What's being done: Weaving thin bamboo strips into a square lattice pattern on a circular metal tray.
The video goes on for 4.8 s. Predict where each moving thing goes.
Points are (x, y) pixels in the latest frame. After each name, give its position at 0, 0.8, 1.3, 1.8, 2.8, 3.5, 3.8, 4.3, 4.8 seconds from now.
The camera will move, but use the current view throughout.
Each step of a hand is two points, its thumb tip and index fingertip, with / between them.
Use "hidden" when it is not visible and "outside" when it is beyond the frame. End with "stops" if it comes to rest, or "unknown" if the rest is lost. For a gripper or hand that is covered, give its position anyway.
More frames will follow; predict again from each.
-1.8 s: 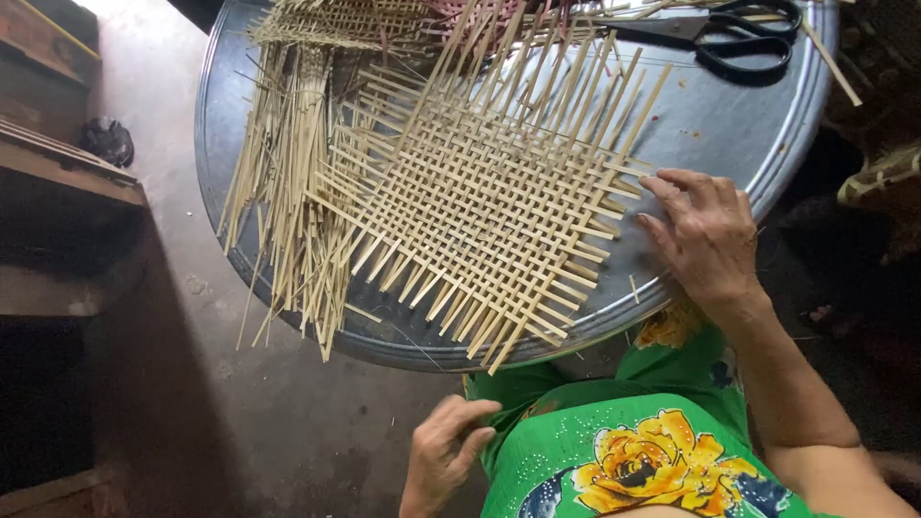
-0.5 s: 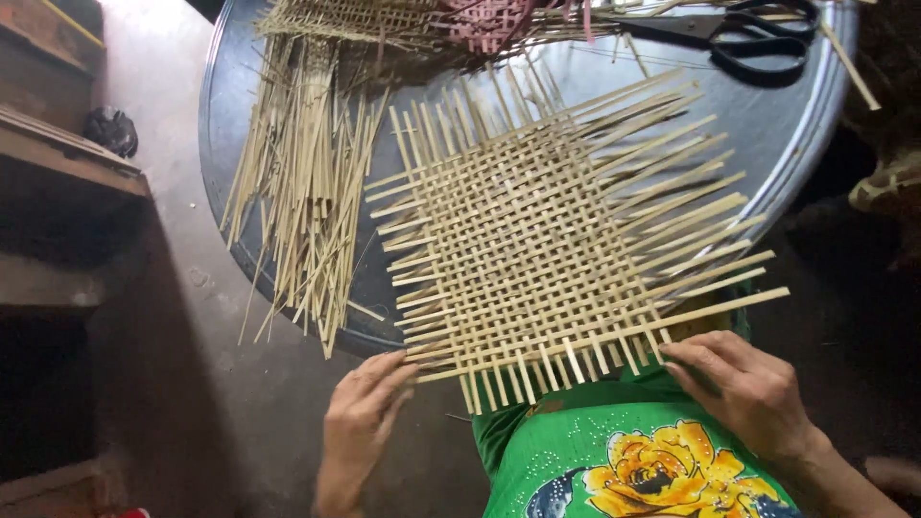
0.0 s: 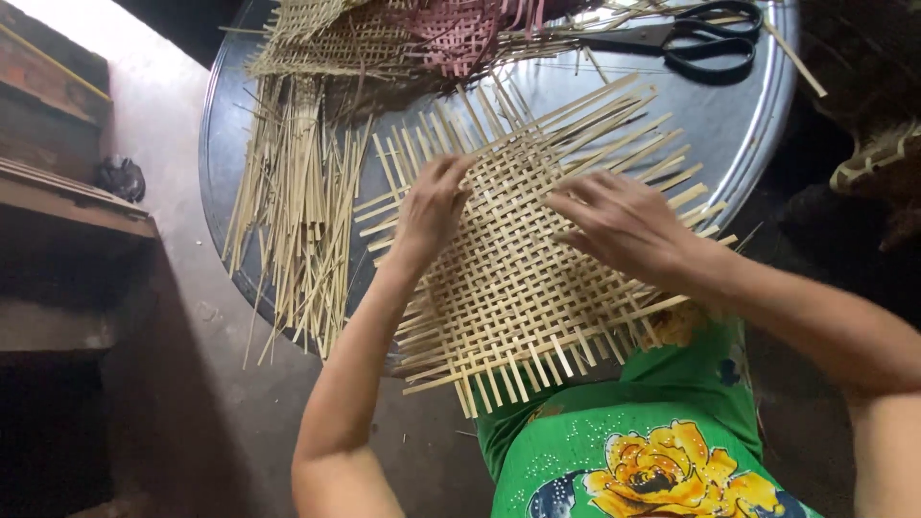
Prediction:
square woven bamboo lattice: (521, 253) (513, 265) (517, 259) (517, 257) (520, 257) (519, 257) (520, 256) (500, 261) (486, 255)
left hand: (468, 186)/(475, 157) (457, 136)/(469, 137) (454, 140)/(461, 138) (448, 135)/(460, 140) (464, 144)/(461, 148) (469, 158)/(473, 145) (487, 153)/(492, 129) (485, 142)/(479, 137) (479, 144)/(473, 145)
right hand: (551, 229)/(544, 198) (506, 145)/(500, 148) (468, 108)/(462, 114) (467, 127)/(463, 136) (467, 144)/(471, 137) (490, 130)/(501, 129) (498, 133)/(506, 137) (491, 150)/(487, 160) (482, 137)/(478, 139)

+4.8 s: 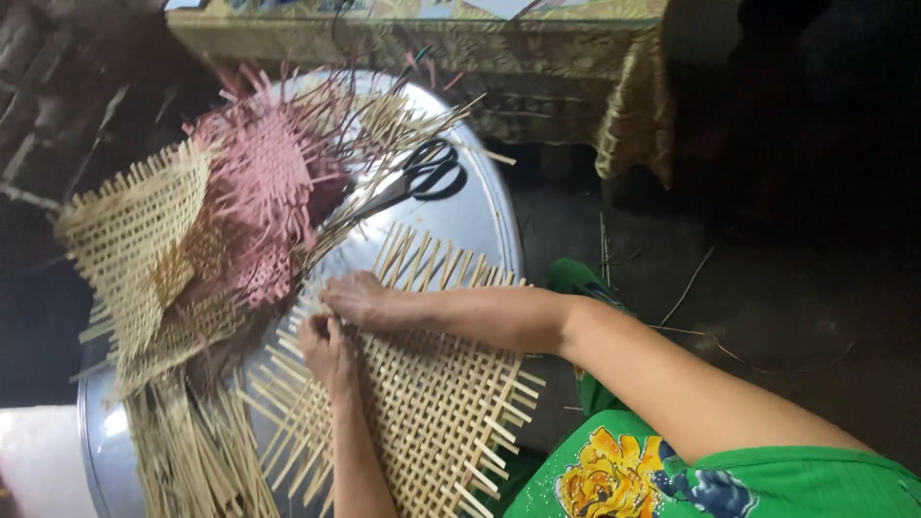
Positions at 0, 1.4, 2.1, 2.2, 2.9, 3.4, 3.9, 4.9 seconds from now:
left hand: (331, 319)/(328, 322) (348, 300)/(343, 305) (342, 300)/(341, 303) (342, 297)/(342, 302) (345, 293)/(342, 302) (346, 295)/(342, 304) stops
right hand: (335, 309)/(334, 312) (343, 286)/(349, 289) (338, 298)/(348, 287) stops

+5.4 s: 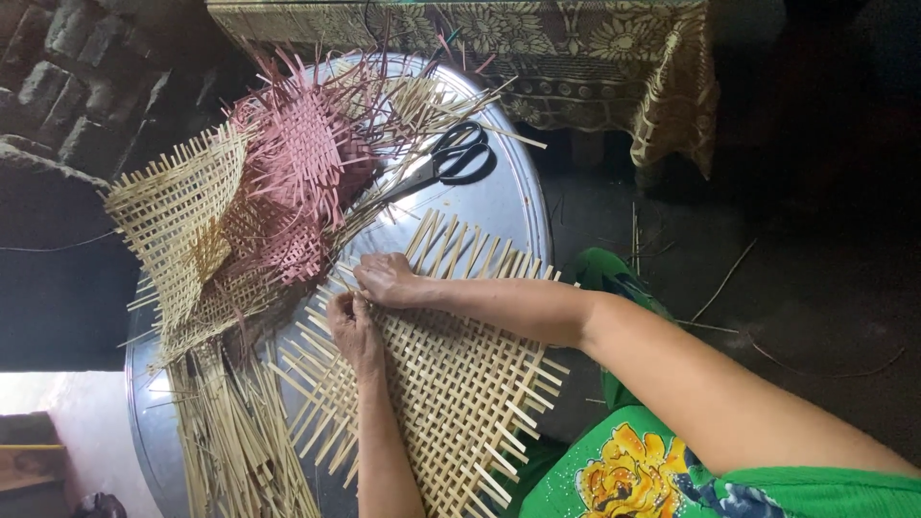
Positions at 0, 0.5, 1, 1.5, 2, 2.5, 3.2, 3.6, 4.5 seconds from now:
left hand: (354, 293)/(357, 297) (354, 293)/(359, 299) (357, 293)/(358, 298) (360, 290)/(357, 298) (360, 292)/(358, 299) (362, 291)/(361, 298) (340, 291)/(346, 291) (324, 308)/(335, 305) (332, 306)/(336, 309)
right hand: (362, 292)/(368, 286) (364, 293)/(370, 287) (361, 293)/(368, 287) (363, 294)/(367, 285) (361, 294)/(368, 286) (361, 293)/(368, 285) (357, 292)/(354, 277) (350, 300)/(346, 295) (341, 305)/(334, 296)

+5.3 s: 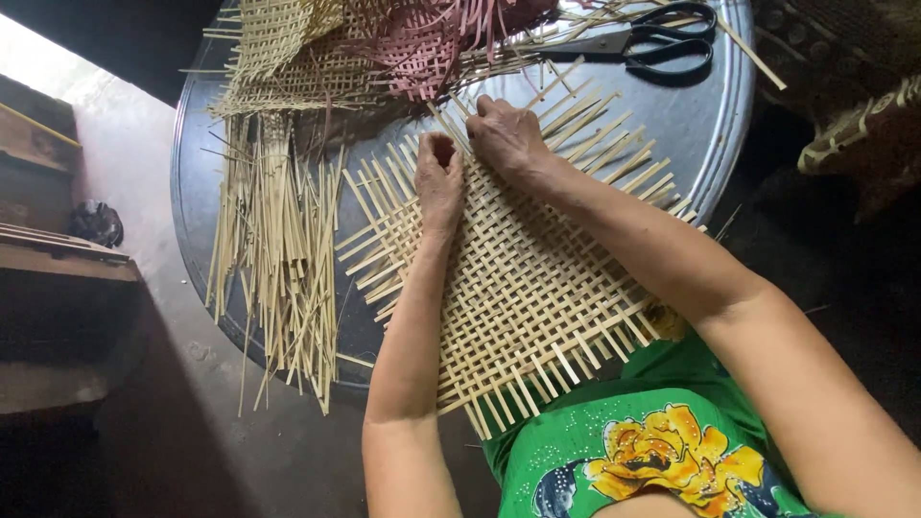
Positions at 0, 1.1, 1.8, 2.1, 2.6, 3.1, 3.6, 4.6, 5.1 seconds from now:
left hand: (459, 152)/(450, 141) (462, 152)/(461, 146) (477, 152)/(476, 136) (492, 149)/(490, 143) (478, 136)/(480, 140) (478, 133)/(480, 141) (476, 136)/(476, 139) (471, 131)/(474, 137) (470, 138)/(462, 137)
right hand: (475, 130)/(484, 137) (468, 134)/(477, 136) (471, 97)/(478, 109) (507, 138)/(515, 145) (493, 137)/(500, 138) (491, 145)/(500, 141) (475, 116)/(484, 122) (470, 140)/(488, 132) (470, 138)/(474, 125)

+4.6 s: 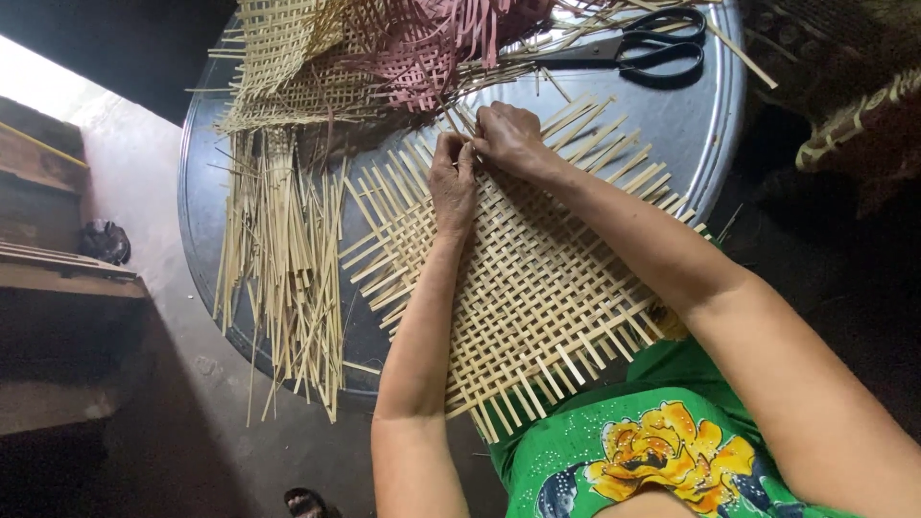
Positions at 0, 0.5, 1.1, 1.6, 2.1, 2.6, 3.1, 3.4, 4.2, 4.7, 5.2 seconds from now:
left hand: (469, 138)/(472, 144) (469, 145)/(460, 145) (480, 157)/(475, 154) (487, 158)/(483, 143) (506, 157)/(506, 140) (499, 128)/(500, 130) (486, 122)/(487, 126) (482, 126)/(483, 129) (484, 132)/(485, 137) (494, 139)/(494, 140) (467, 140)/(470, 130)
right hand: (468, 148)/(486, 140) (469, 145)/(472, 133) (491, 118)/(500, 124) (492, 136)/(497, 133) (471, 84)/(496, 109) (513, 122)/(522, 132) (495, 132)/(498, 132) (495, 133)/(501, 132) (504, 141)/(501, 135) (504, 121)/(521, 130) (483, 95)/(495, 86)

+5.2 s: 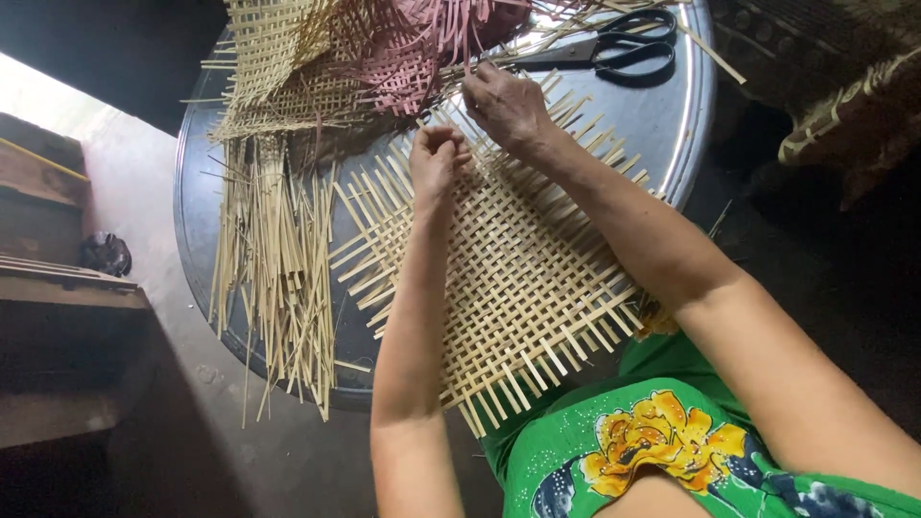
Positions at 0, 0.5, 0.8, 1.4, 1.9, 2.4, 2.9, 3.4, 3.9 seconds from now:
left hand: (448, 141)/(451, 132) (467, 178)/(471, 161) (462, 175)/(463, 161) (454, 174)/(462, 158) (458, 175)/(459, 156) (443, 220)/(418, 191) (449, 219)/(416, 195) (451, 216)/(416, 202) (417, 215)/(406, 204)
right hand: (464, 98)/(475, 89) (474, 139)/(479, 134) (468, 149)/(476, 136) (464, 148)/(475, 137) (470, 138)/(474, 132) (461, 168)/(464, 149) (461, 179)/(458, 165) (456, 188)/(455, 165) (431, 211)/(424, 189)

